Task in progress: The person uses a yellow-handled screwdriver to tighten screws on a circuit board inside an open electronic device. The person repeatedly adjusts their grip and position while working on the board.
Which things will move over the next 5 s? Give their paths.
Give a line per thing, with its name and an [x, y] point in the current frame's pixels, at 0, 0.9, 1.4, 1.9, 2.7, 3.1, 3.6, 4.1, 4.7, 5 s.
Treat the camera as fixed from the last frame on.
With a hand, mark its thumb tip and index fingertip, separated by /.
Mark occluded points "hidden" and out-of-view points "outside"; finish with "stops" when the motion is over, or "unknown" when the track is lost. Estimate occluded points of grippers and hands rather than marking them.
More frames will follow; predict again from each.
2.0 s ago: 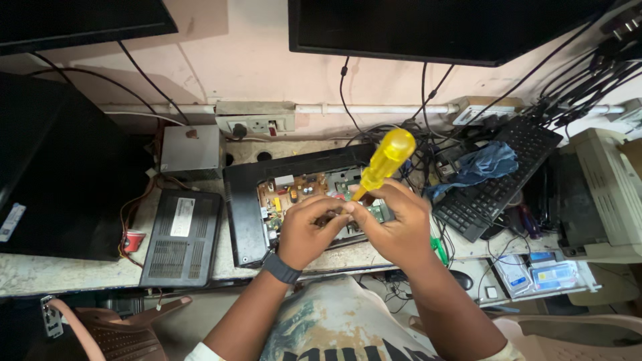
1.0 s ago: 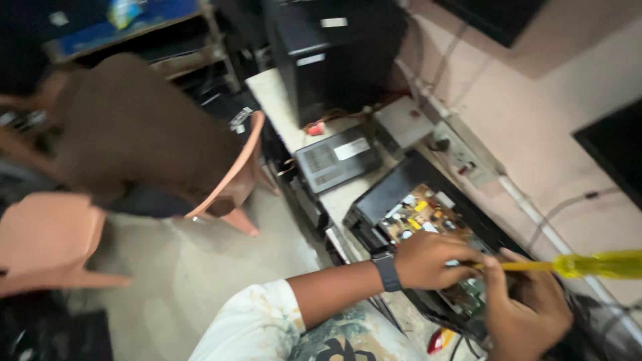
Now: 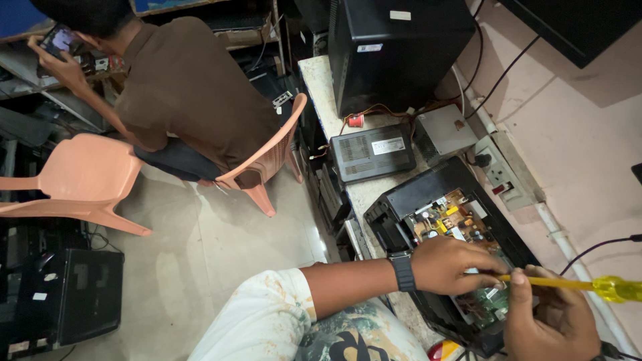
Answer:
yellow-handled screwdriver: [596, 287] [608, 281] [585, 275] [554, 242] [572, 240] [585, 241] [562, 235] [550, 205] [440, 179] [446, 192]
left hand: [497, 290]/[505, 274] [496, 286]/[509, 268] [491, 272]/[496, 257] [477, 262]/[479, 251] [477, 263]/[482, 246] [479, 266]/[483, 245] [477, 260]/[481, 246] [472, 252]/[477, 238] [439, 252]/[446, 238] [443, 255]/[449, 243]
right hand: [518, 277]/[528, 273] [530, 272]/[541, 275] [505, 267]/[526, 262] [494, 256]/[504, 241] [490, 256]/[514, 243] [500, 257]/[517, 239] [511, 261]/[529, 245] [466, 262]/[478, 251] [445, 264]/[456, 263] [448, 265]/[457, 264]

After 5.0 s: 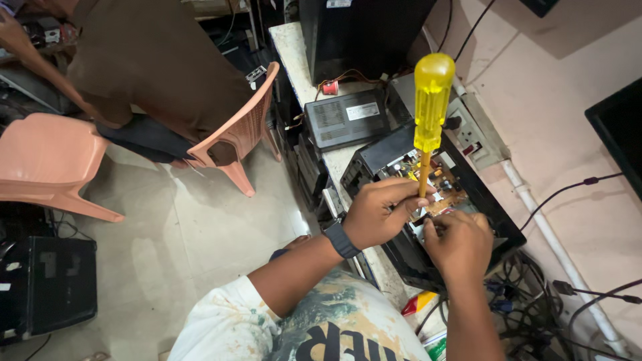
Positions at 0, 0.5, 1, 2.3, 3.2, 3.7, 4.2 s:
yellow-handled screwdriver: [427, 140] [430, 146] [323, 143] [394, 142] [574, 237] [583, 257] [576, 258]
left hand: [424, 201]/[429, 190] [428, 204]/[433, 194] [412, 194]/[417, 188] [445, 205]/[449, 198] [490, 240]/[522, 240] [488, 254]/[505, 250] [486, 252]/[503, 250]
right hand: [426, 223]/[434, 221] [432, 226]/[441, 223] [470, 250]/[471, 250] outside [534, 233]/[576, 222] [545, 247]/[556, 246] [539, 247]/[550, 246]

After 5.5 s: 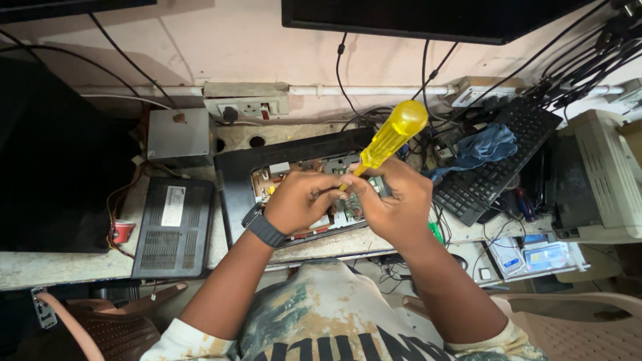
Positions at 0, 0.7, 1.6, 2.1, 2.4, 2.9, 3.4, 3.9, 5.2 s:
yellow-handled screwdriver: [371, 157] [372, 140] [373, 150] [384, 152] [382, 154] [369, 146] [373, 148] [347, 164] [354, 154]
left hand: [341, 195]/[349, 181] [347, 194]/[335, 182] [348, 192]/[332, 181] [350, 189]/[342, 176] [343, 195]/[348, 179] [347, 191]/[341, 174] [340, 190]/[344, 177] [334, 192]/[330, 180] [333, 192]/[338, 181]
right hand: [348, 177]/[356, 169] [348, 170]/[350, 156] [352, 172]/[342, 165] [351, 176]/[364, 167] [354, 174]/[354, 165] [348, 171]/[335, 160] [342, 174]/[350, 163] [338, 186]/[333, 176] [344, 182]/[342, 168]

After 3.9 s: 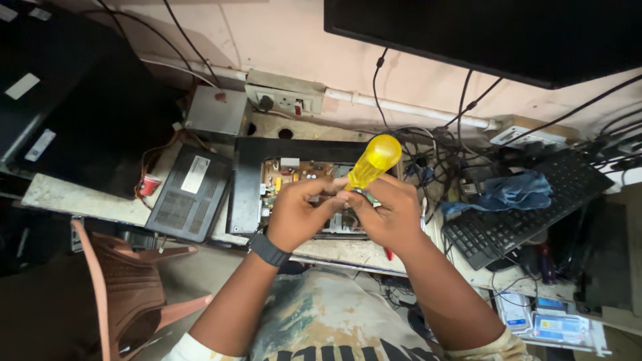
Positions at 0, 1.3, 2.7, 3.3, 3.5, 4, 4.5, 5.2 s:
yellow-handled screwdriver: [361, 175] [370, 168] [361, 189] [350, 177] [350, 184] [365, 177] [364, 182] [355, 182]
left hand: [342, 199]/[342, 187] [342, 199]/[349, 189] [353, 207]/[351, 200] [351, 199]/[347, 190] [352, 199]/[349, 191] [355, 197]/[354, 187] stops
right hand: [345, 193]/[344, 183] [352, 192]/[353, 177] [375, 198]/[421, 176] [356, 169]/[389, 154] [364, 173]/[396, 157] [362, 170]/[391, 156] [375, 164]/[399, 153] [372, 163]/[389, 155]

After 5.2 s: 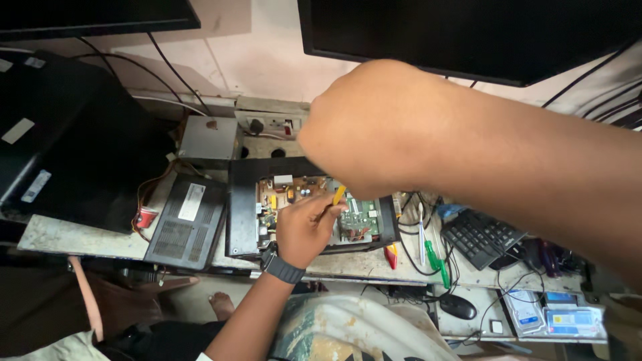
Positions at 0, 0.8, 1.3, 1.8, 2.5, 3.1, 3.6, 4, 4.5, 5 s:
yellow-handled screwdriver: [340, 192] [337, 179] [336, 171] [338, 182] [343, 200] [360, 177] [391, 223] [401, 175] [380, 159] [404, 190]
left hand: [344, 206]/[340, 196] [326, 215]/[334, 208] [335, 200]/[340, 193] [333, 210]/[338, 213] [343, 217]/[343, 202] [352, 186]/[357, 185] [391, 228]/[390, 194] [386, 214]/[385, 189] [348, 208]/[366, 198] [373, 219]/[373, 225]
right hand: [351, 172]/[366, 162] [345, 163]/[356, 156] [342, 148]/[348, 144] [331, 184]/[332, 175] [356, 116]/[357, 179] [315, 164]/[354, 197] [371, 294]/[411, 241] [429, 214]/[426, 204] [360, 151]/[359, 167] [380, 165]/[384, 205]

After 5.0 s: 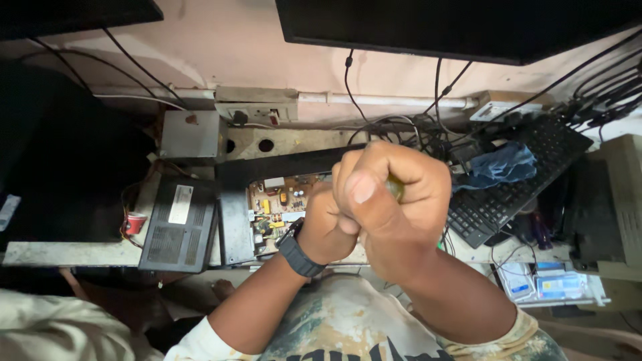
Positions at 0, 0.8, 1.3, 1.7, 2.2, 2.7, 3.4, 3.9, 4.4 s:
yellow-handled screwdriver: [392, 189] [372, 190] [361, 191] [345, 197] [325, 204] hidden hidden hidden hidden
left hand: [361, 220]/[363, 221] [353, 209]/[355, 181] [359, 210]/[359, 205] [359, 232]/[372, 238] [315, 205]/[351, 193] [346, 216]/[359, 227] [332, 210]/[340, 226] [349, 222]/[364, 227] [307, 181]/[329, 203]
right hand: [362, 175]/[371, 212] [341, 182]/[350, 210] [312, 182]/[327, 188] [447, 277]/[405, 272] [324, 192]/[314, 197] [396, 266]/[403, 253] [342, 210]/[326, 218] [433, 263]/[404, 257] [321, 171]/[305, 167]

